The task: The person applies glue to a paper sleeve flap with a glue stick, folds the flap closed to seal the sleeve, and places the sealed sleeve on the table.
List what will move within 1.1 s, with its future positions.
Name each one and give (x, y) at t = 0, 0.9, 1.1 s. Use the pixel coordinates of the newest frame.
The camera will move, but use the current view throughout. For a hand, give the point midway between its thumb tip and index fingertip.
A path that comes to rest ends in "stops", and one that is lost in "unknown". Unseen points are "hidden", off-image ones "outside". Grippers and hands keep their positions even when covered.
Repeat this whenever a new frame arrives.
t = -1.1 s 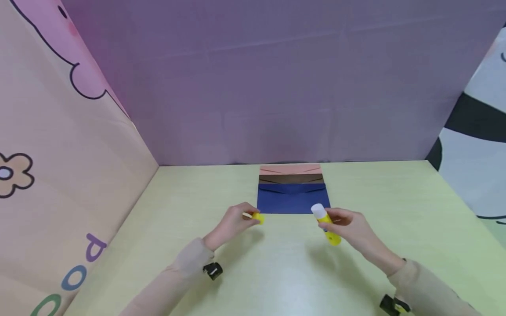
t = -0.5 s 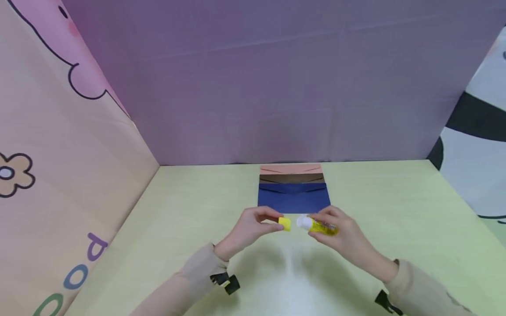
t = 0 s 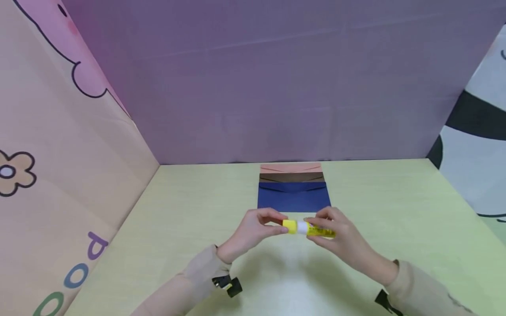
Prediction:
left hand: (288, 224) (298, 231) (299, 230)

